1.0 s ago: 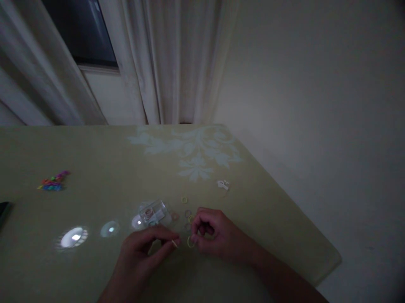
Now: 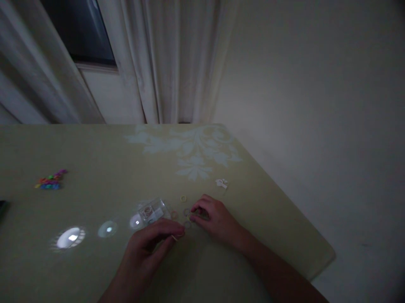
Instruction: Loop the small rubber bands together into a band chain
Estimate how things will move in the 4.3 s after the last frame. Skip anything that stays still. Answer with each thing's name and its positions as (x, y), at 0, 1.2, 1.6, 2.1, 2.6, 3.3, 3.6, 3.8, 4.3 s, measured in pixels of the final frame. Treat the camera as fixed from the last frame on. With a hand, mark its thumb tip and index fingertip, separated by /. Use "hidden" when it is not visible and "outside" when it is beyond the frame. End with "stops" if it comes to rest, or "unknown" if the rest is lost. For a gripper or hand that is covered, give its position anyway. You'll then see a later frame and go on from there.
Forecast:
yellow rubber band: (174, 238) (172, 237) (173, 238) (176, 241) (167, 237) (173, 239) (172, 240) (167, 233) (147, 214)
yellow rubber band: (179, 236) (175, 233) (174, 235) (176, 240) (168, 235) (173, 238) (173, 240) (168, 233) hidden
yellow rubber band: (191, 218) (191, 218) (191, 217) (183, 231) (172, 232) (175, 237) (174, 238) (169, 230) hidden
yellow rubber band: (184, 199) (184, 199) (184, 199) (184, 199) (183, 204) (183, 214) (179, 233) (174, 227) hidden
left hand: (175, 234)/(182, 233) (175, 233)/(177, 235) (174, 231)/(169, 240) (177, 238)/(182, 227) (170, 232)/(174, 230) (176, 235)/(176, 231) (174, 236)/(178, 234) (173, 228)/(174, 227) (145, 213)/(148, 211)
right hand: (191, 218)/(192, 215) (191, 214)/(190, 210) (193, 217)/(193, 217) (180, 230)/(186, 227) (188, 205)/(180, 200) (185, 215)/(187, 218) (181, 235)/(182, 235) (180, 232)/(182, 232) (185, 221)/(187, 223)

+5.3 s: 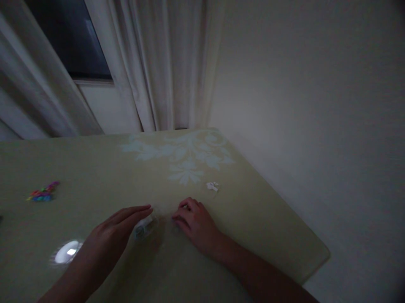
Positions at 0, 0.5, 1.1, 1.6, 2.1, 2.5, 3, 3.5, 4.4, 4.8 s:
purple rubber band: hidden (162, 238) (153, 236) (160, 252) (143, 235) (142, 239) (156, 248) (148, 236) (162, 253) (158, 250)
purple rubber band: hidden hidden (179, 234) (166, 247) (145, 232) (144, 237) (157, 247) (149, 234) (162, 252) (158, 249)
left hand: (135, 225)/(152, 213) (159, 241)/(165, 232) (151, 236)/(150, 239) (162, 249)/(169, 241) (144, 233)/(149, 227) (145, 234)/(140, 239) (160, 244)/(166, 235) (149, 234)/(157, 225) (163, 247)/(163, 253) (158, 247)/(164, 247)
right hand: (175, 221)/(173, 218) (162, 237)/(167, 240) (182, 232)/(179, 230) (167, 242)/(172, 242) (165, 250)/(160, 243) (170, 243)/(170, 241) (165, 237)/(172, 241) (167, 245)/(164, 240) (165, 244)/(172, 246) (165, 242)/(169, 244)

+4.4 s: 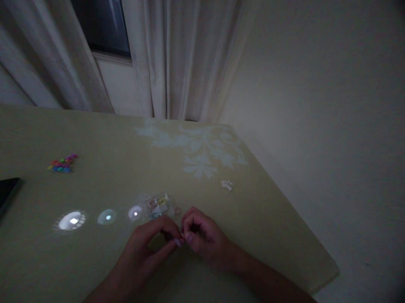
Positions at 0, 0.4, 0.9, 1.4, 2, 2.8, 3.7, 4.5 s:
purple rubber band: (178, 243) (175, 240) (172, 235) (172, 236) (168, 230) hidden (177, 242) (172, 235)
purple rubber band: (179, 242) (176, 239) (174, 235) (173, 235) (169, 229) hidden (179, 241) (174, 234)
pink rubber band: (178, 211) (178, 211) (178, 211) hidden hidden hidden (182, 239) (177, 233)
left hand: (180, 238)/(179, 243) (175, 236)/(181, 238) (174, 231)/(180, 230) (174, 231)/(179, 232) (169, 227)/(180, 223) (159, 228)/(169, 224) (178, 238)/(179, 242) (173, 233)/(179, 233)
right hand: (186, 236)/(188, 238) (185, 234)/(186, 236) (184, 223)/(178, 210) (183, 222)/(183, 220) (185, 222)/(185, 221) (183, 223)/(185, 222) (188, 236)/(187, 241) (180, 245)/(182, 245)

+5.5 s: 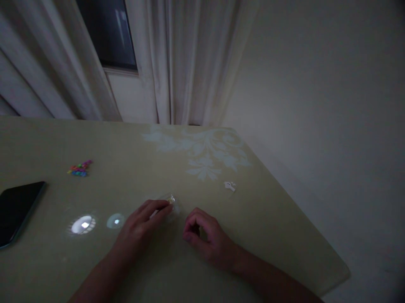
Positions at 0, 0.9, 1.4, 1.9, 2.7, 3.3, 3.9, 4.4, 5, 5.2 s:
clear plastic box: (167, 205) (172, 204) (191, 215) (191, 220) (192, 217) stops
clear plastic lid with white marking: (230, 186) (218, 185) (209, 199) (200, 224) (198, 222) stops
left hand: (161, 216)/(174, 209) (178, 210)/(176, 188) (191, 224)/(192, 193) (191, 228)/(194, 209) stops
right hand: (184, 236)/(187, 236) (212, 189)/(215, 181) (197, 203)/(202, 187) (188, 229)/(187, 213) (188, 229)/(189, 207) stops

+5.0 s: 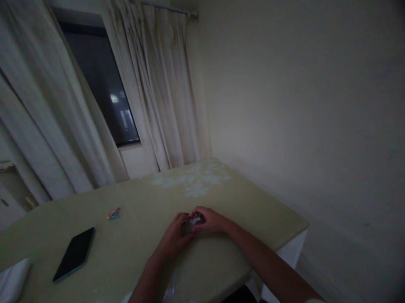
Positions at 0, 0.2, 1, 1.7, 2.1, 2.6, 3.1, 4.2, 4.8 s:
clear plastic box: (193, 222) (193, 223) (193, 223) (193, 222) (193, 222) (197, 218) hidden (212, 192) (212, 192)
clear plastic lid with white marking: (196, 220) (195, 220) (195, 220) (195, 220) (195, 220) (197, 216) hidden (212, 189) (212, 189)
right hand: (192, 234)/(191, 218) (192, 234)/(191, 218) (192, 234)/(191, 218) (192, 234)/(191, 218) (192, 234)/(191, 219) (194, 222)/(193, 214) (196, 194)/(193, 188) (172, 226)/(171, 229) (172, 226)/(171, 229)

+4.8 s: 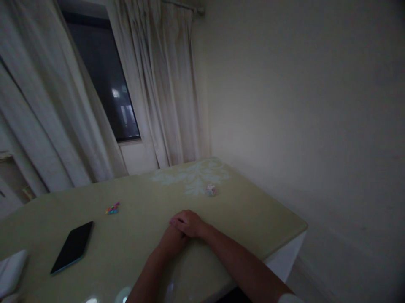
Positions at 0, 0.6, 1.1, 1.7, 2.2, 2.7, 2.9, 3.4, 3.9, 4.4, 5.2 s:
clear plastic box: (212, 190) (212, 190) (212, 190) (212, 190) (209, 192) (177, 214) (178, 216) (179, 220) (179, 220) (179, 220) (169, 214)
clear plastic lid with white marking: (212, 188) (212, 188) (212, 188) (212, 188) (209, 190) (178, 212) (178, 213) (181, 217) (181, 217) (181, 217) (200, 201)
left hand: (193, 231)/(193, 220) (193, 231)/(193, 221) (193, 231)/(193, 221) (194, 229)/(196, 219) (192, 228)/(194, 217) (180, 220)/(176, 210) (178, 219)/(174, 211) (181, 226)/(177, 212) (182, 228)/(178, 213) (181, 230)/(177, 211) (171, 218)/(166, 204)
right hand: (170, 222)/(170, 225) (171, 222)/(169, 225) (171, 222)/(169, 225) (182, 206)/(183, 196) (205, 198)/(207, 189) (176, 216)/(178, 213) (179, 216)/(181, 213) (179, 230)/(175, 210) (180, 233)/(177, 210) (180, 234)/(177, 211) (192, 204)/(200, 196)

